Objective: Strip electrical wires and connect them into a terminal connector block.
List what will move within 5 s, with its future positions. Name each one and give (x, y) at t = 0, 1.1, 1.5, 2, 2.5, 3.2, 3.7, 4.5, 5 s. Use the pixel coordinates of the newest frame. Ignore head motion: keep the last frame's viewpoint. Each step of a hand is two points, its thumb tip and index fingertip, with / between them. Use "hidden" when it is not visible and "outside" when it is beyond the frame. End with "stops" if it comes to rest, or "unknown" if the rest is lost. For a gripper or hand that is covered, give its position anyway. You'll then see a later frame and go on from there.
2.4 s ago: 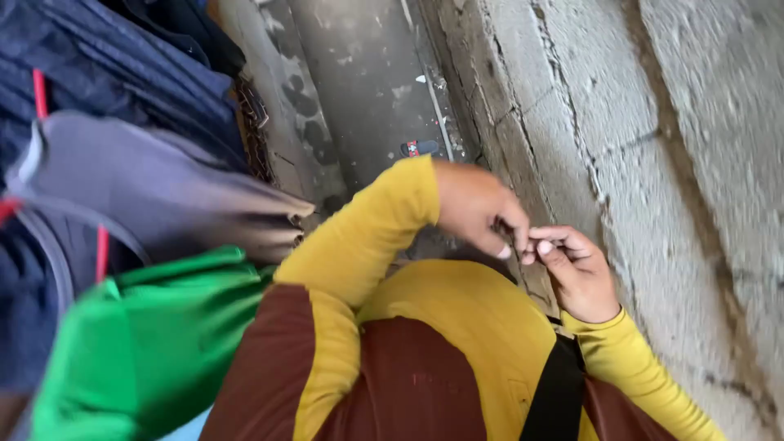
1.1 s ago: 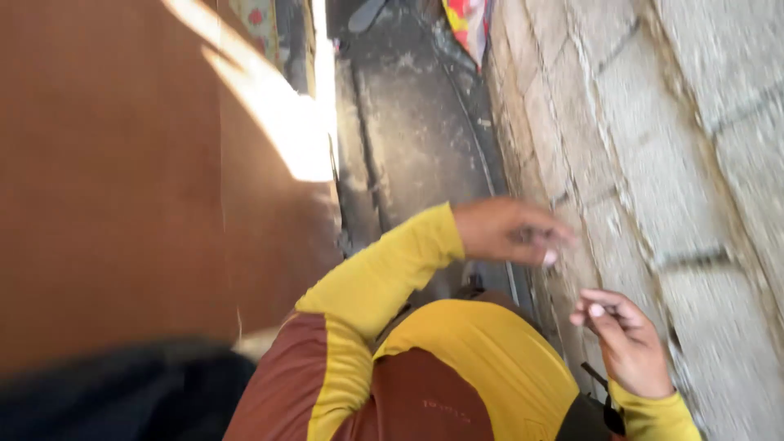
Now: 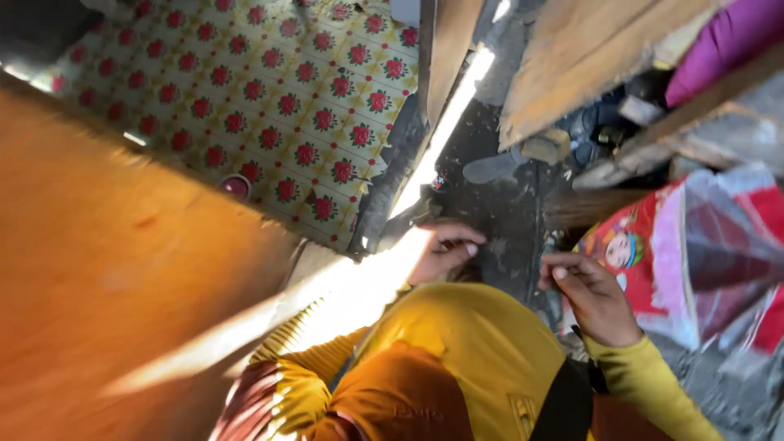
thin black cable: hidden (480, 115) (480, 115) (480, 115) (480, 115) (480, 115) (480, 115) (514, 128) (473, 89)
left hand: (470, 247)/(477, 238) (455, 216)/(451, 213) (468, 208)/(467, 207) (491, 218)/(484, 205) (625, 207)/(613, 192) outside (745, 77)/(741, 71) (429, 159)/(429, 168) (379, 101)/(374, 102)
right hand: (556, 274)/(543, 263) (457, 212)/(462, 214) (469, 202)/(477, 204) (496, 204)/(491, 209) (669, 203)/(643, 205) outside outside (747, 80)/(748, 81) (761, 53)/(754, 54)

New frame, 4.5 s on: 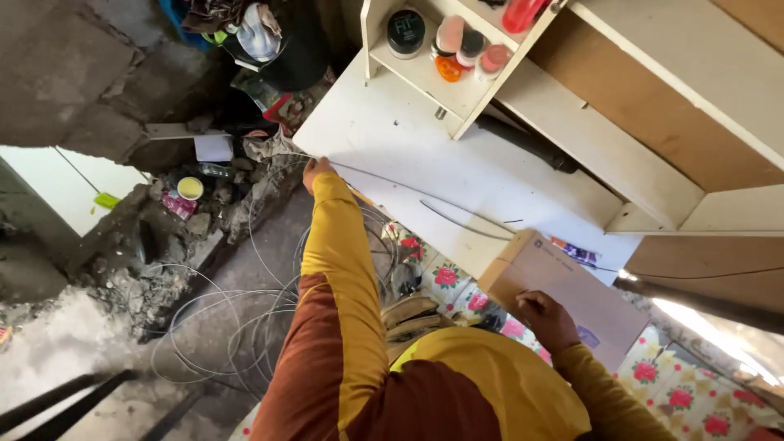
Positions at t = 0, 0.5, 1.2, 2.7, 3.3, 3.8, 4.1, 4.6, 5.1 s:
thin black cable: (404, 186) (409, 189) (632, 382) (615, 381) (618, 389) (614, 392) (622, 407) (620, 408) (609, 400)
left hand: (323, 155)/(317, 159) (325, 124)/(318, 114) (569, 330)/(577, 302) (562, 338)/(562, 331) (560, 340)/(568, 339) (560, 336)/(566, 344) (565, 345)/(572, 361) (558, 344)/(570, 364) (550, 345)/(564, 361)
right hand: (523, 302)/(522, 298) (535, 304)/(533, 296) (585, 329)/(586, 319) (586, 356)/(593, 348) (581, 357)/(589, 350) (578, 361)/(587, 355) (573, 374)/(594, 366) (569, 384)/(592, 369) (574, 365)/(588, 361)

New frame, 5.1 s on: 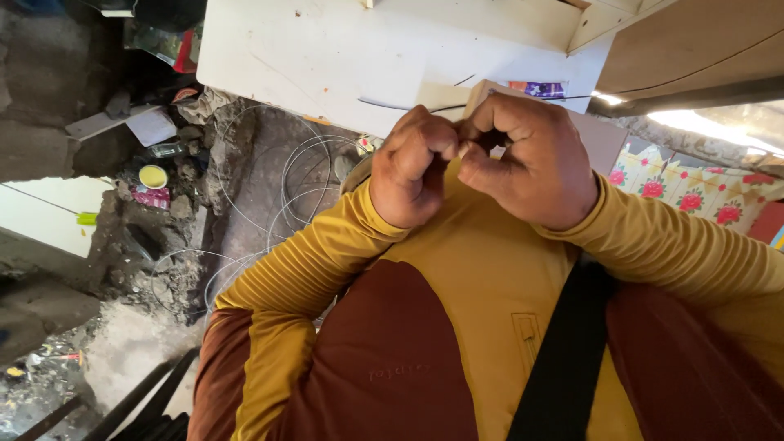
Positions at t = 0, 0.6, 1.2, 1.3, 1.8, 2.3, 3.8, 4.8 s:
thin black cable: (459, 142) (473, 119) (483, 110) (485, 109) (493, 119) (480, 133) (438, 148) (451, 120)
left hand: (444, 148)/(449, 150) (458, 124)/(463, 108) (475, 112)/(476, 95) (469, 122)/(470, 105) (483, 129)/(481, 109) (472, 141)/(472, 123) (417, 160)/(423, 151) (433, 127)/(432, 110)
right hand: (466, 155)/(478, 144) (483, 139)/(491, 118) (474, 135)/(487, 89) (484, 135)/(496, 95) (498, 132)/(507, 115) (485, 143)/(493, 129) (431, 175)/(460, 146) (455, 132)/(465, 111)

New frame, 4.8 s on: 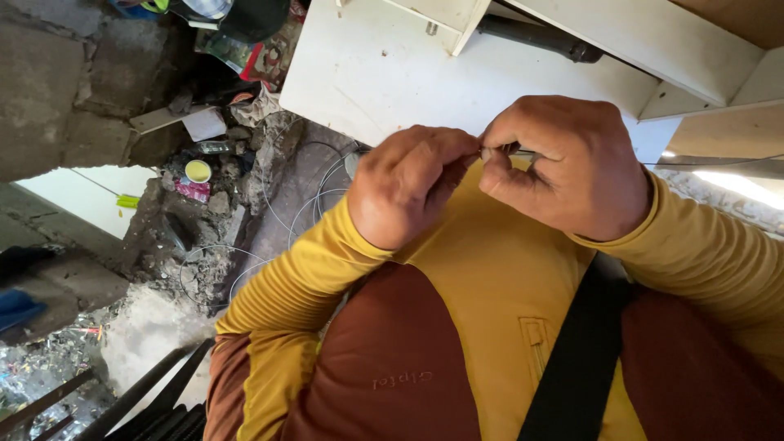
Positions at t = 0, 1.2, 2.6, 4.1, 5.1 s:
thin black cable: (480, 148) (482, 173) (471, 129) (501, 136) (479, 132)
left hand: (462, 153)/(463, 137) (479, 178)/(467, 178) (393, 126)/(393, 121) (449, 136)/(436, 90) (454, 143)/(449, 126)
right hand: (483, 160)/(495, 141) (488, 183)/(497, 175) (528, 138)/(528, 133) (488, 141)/(481, 121) (499, 146)/(491, 124)

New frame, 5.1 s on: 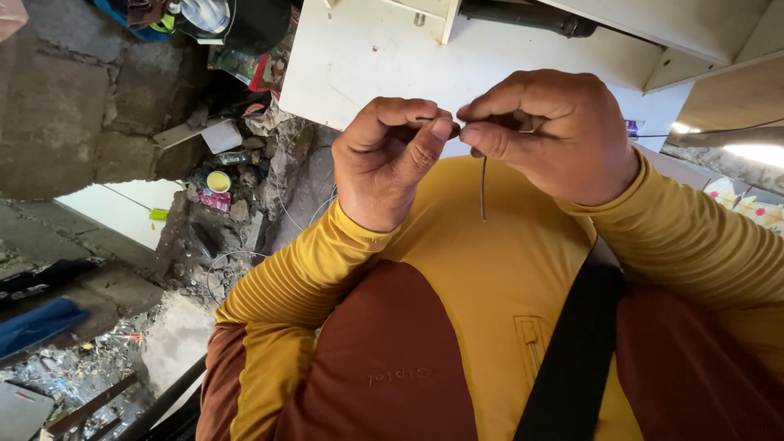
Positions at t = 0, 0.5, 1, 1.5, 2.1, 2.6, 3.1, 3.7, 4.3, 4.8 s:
thin black cable: (459, 125) (460, 126) (458, 129) (443, 133) (447, 132) (443, 135) (444, 134) (453, 117) (462, 103) (462, 103)
left hand: (436, 137)/(429, 121) (441, 134)/(446, 115) (436, 133)/(443, 116) (431, 130)/(419, 112) (423, 137)/(430, 117) (436, 147)/(435, 131) (429, 136)/(441, 117) (396, 106)/(407, 86) (406, 102)/(391, 78) (395, 101)/(380, 73)
right hand: (478, 138)/(471, 116) (473, 136)/(474, 130) (472, 133)/(469, 125) (454, 145)/(452, 128) (455, 143)/(460, 129) (454, 148)/(458, 132) (452, 145)/(461, 129) (465, 144)/(461, 120) (470, 115)/(468, 111) (468, 117)/(466, 113)

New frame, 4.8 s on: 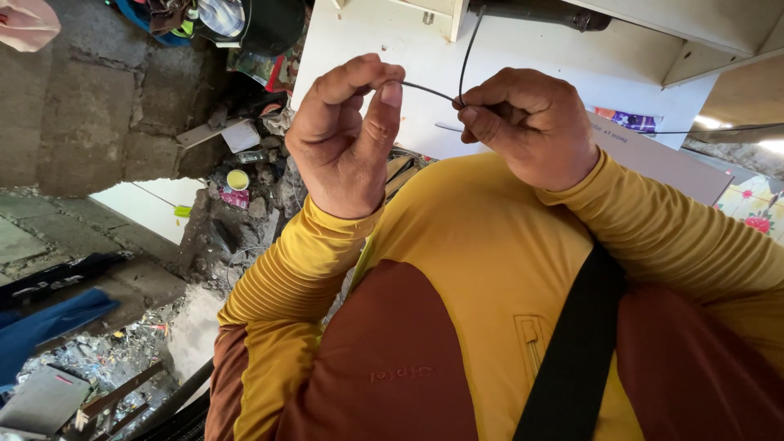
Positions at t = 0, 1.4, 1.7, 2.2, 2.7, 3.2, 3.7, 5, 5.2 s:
thin black cable: (459, 102) (473, 92) (464, 101) (461, 105) (482, 89) (500, 83) (483, 83) (480, 94) (471, 87)
left hand: (391, 100)/(375, 73) (437, 105)/(420, 58) (419, 81)/(407, 43) (414, 93)/(403, 70) (422, 130)/(414, 121) (451, 143)/(445, 143) (481, 120)/(473, 87) (468, 102)/(478, 100) (466, 103)/(472, 99)
right hand: (467, 115)/(465, 111) (481, 105)/(470, 104) (472, 115)/(464, 109) (470, 119)/(462, 114) (488, 100)/(482, 102) (511, 80)/(503, 87) (495, 87)/(490, 89) (510, 102)/(526, 98) (542, 91)/(550, 67)

